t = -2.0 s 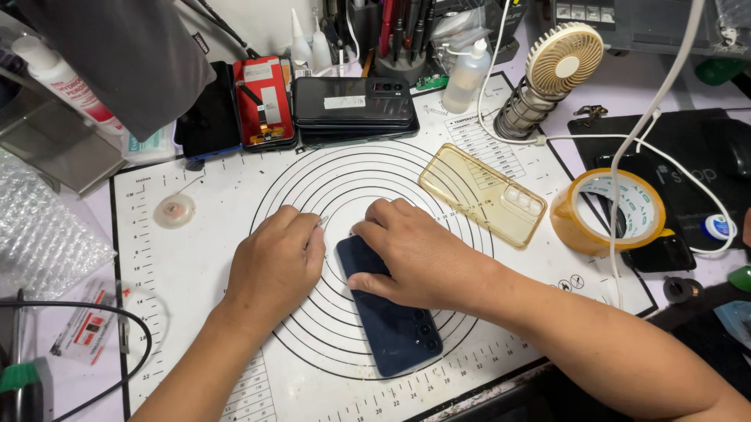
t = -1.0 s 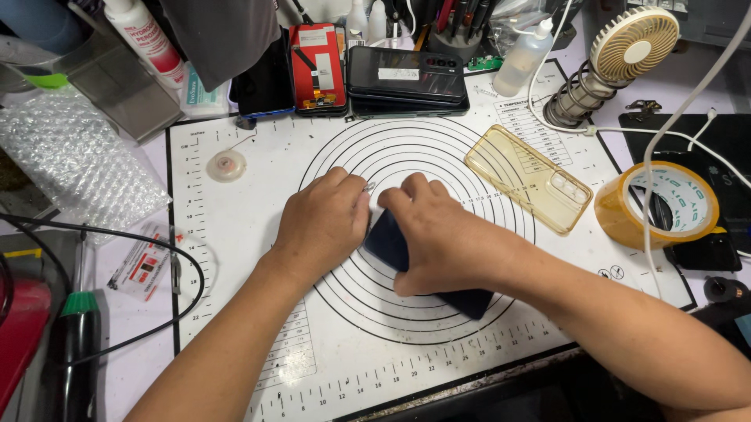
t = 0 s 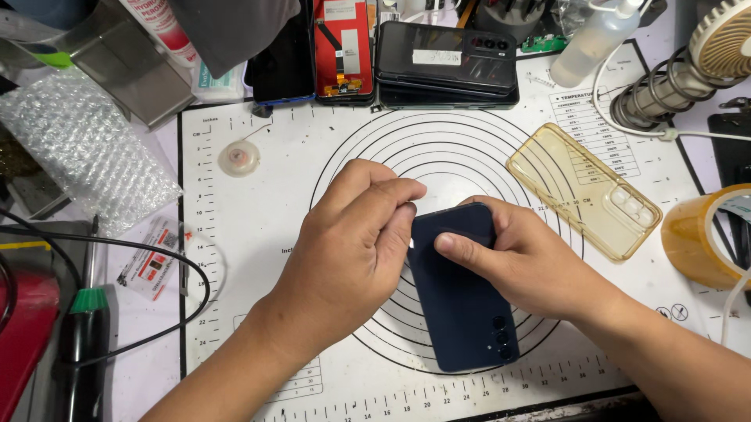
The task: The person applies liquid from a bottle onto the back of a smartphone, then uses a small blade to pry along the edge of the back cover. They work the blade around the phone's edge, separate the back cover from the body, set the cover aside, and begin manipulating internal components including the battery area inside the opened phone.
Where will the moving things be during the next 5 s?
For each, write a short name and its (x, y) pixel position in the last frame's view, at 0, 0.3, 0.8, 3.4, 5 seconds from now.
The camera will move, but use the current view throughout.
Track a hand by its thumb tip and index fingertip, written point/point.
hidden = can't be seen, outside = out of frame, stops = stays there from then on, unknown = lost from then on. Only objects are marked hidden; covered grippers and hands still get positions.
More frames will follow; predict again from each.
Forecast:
dark blue smartphone: (462, 287) (440, 283) (434, 285) (416, 266) (416, 266)
small razor blade: (412, 189) (419, 200) (419, 210) (409, 176) hidden
left hand: (412, 211)/(421, 194) (416, 212)/(417, 200) (416, 224)/(411, 217) (407, 183)/(405, 185) unknown
right hand: (443, 242)/(438, 241) (432, 234)/(422, 238) (424, 243)/(416, 246) (509, 136)/(502, 102) unknown

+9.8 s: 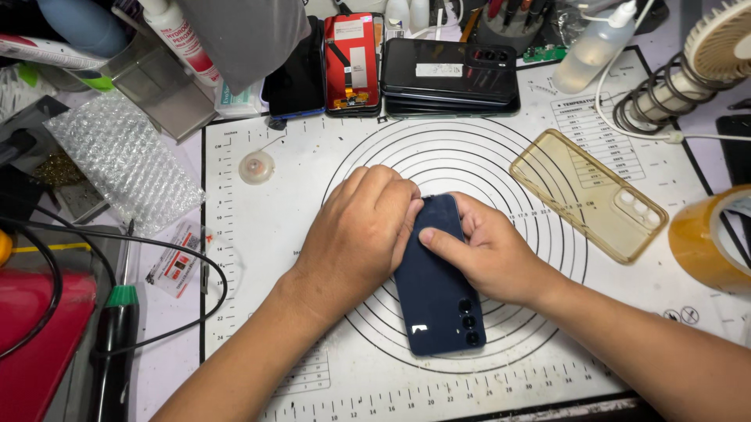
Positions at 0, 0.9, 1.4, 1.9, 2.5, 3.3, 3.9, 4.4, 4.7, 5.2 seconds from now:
dark blue smartphone: (438, 275) (437, 272) (437, 275) (435, 276) (435, 277) (442, 304) (441, 310) (444, 310) (440, 314) (440, 314)
small razor blade: (419, 199) (419, 195) (420, 197) (418, 194) (415, 192) (423, 222) (419, 225) (422, 228) (416, 227) (413, 225)
left hand: (418, 207)/(413, 200) (421, 201)/(414, 196) (418, 203)/(414, 197) (420, 199)/(414, 196) (418, 199)/(413, 195) (421, 228)/(415, 223) (419, 231)/(419, 228) (419, 233)/(417, 229) (417, 233)/(417, 231) (412, 233)/(409, 236)
right hand: (426, 234)/(421, 231) (427, 224)/(421, 217) (427, 230)/(420, 220) (426, 229)/(418, 220) (426, 228)/(420, 222) (425, 246)/(420, 243) (426, 254)/(418, 248) (426, 255)/(421, 253) (423, 258)/(418, 256) (422, 258)/(417, 259)

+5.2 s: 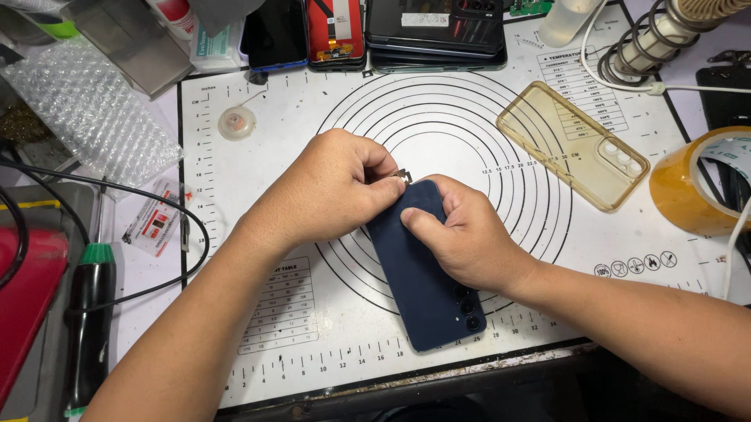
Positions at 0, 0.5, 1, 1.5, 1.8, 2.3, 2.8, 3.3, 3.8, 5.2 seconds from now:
dark blue smartphone: (425, 267) (414, 261) (404, 266) (414, 250) (424, 242) stops
small razor blade: (397, 176) (382, 174) (382, 169) (382, 164) (390, 162) stops
clear squeeze bottle with needle tip: (568, 18) (568, 18) outside (330, 143) (317, 183) (329, 175) (284, 193) (306, 184) (308, 185) (309, 212)
left hand: (396, 187)/(394, 192) (407, 134)/(390, 115) (615, 17)/outside (346, 177)/(339, 86) (314, 201)/(326, 164) (317, 179)/(333, 166) (286, 221)/(289, 176) (307, 208)/(315, 167) (306, 201)/(315, 166) (298, 223)/(315, 197)
right hand: (407, 215)/(402, 217) (399, 198)/(392, 198) (389, 199)/(379, 198) (398, 189)/(393, 198) (411, 183)/(408, 196) (410, 183)/(406, 197) (409, 183)/(403, 196) stops

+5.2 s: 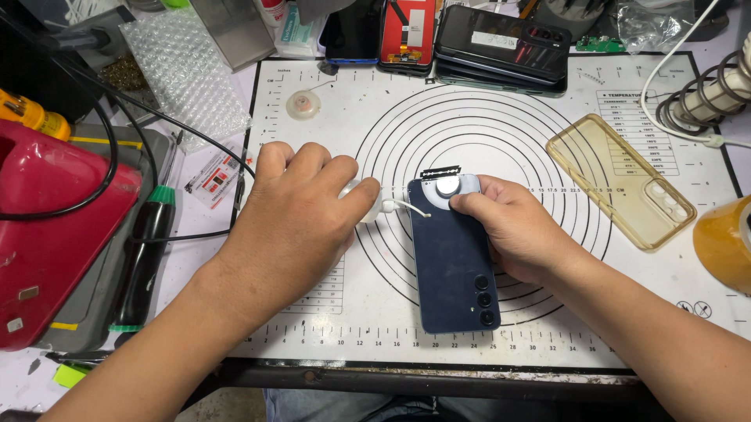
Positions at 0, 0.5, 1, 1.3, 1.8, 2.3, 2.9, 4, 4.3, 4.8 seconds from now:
dark blue smartphone: (454, 254) (453, 253) (449, 250) (439, 249) stops
clear squeeze bottle with needle tip: (361, 203) (365, 224) (370, 256) (416, 223) (431, 227) (430, 216) (433, 188) (333, 180) (283, 78) (251, 105)
left hand: (350, 211)/(371, 189) (350, 233)/(374, 212) (358, 277)/(377, 238) (401, 245)/(423, 212) (419, 237)/(438, 214) (422, 220)/(441, 201) (417, 198)/(430, 179) (350, 197)/(337, 144) (303, 83)/(256, 45) (272, 107)/(229, 90)
right hand: (456, 199)/(444, 204) (456, 197)/(442, 203) (465, 181)/(437, 195) (496, 142)/(427, 189) (491, 148)/(429, 186) (489, 153)/(432, 186) (490, 147)/(427, 191) (486, 148)/(425, 190) (483, 146)/(430, 191) (452, 197)/(441, 207)

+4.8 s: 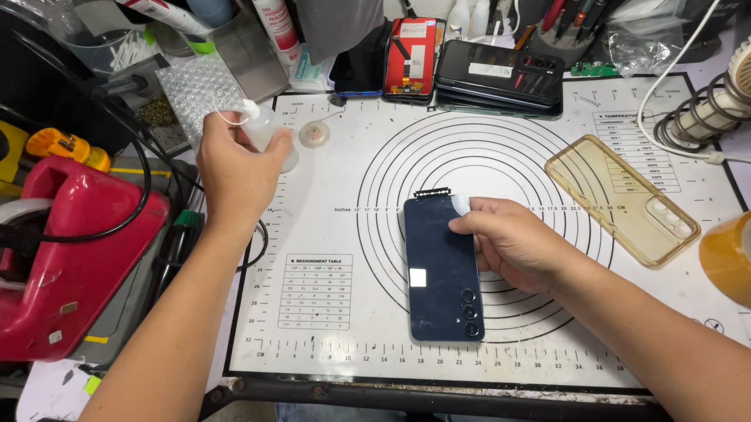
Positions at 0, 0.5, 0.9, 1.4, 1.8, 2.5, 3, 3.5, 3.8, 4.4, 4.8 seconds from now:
dark blue smartphone: (444, 268) (449, 274) (451, 279) (455, 283) stops
left hand: (287, 137)/(249, 123) (425, 203)/(422, 178) (437, 208)/(435, 202) (436, 204)/(436, 211) (435, 203)/(432, 215) (434, 204)/(431, 218) (434, 203)/(429, 218) (433, 204)/(429, 218) (434, 206)/(428, 219) (432, 207)/(428, 221) (436, 212)/(433, 212)
right hand: (455, 218)/(446, 227) (444, 233)/(437, 230) (447, 238)/(442, 236) (447, 240)/(434, 232) (446, 244)/(432, 235) stops

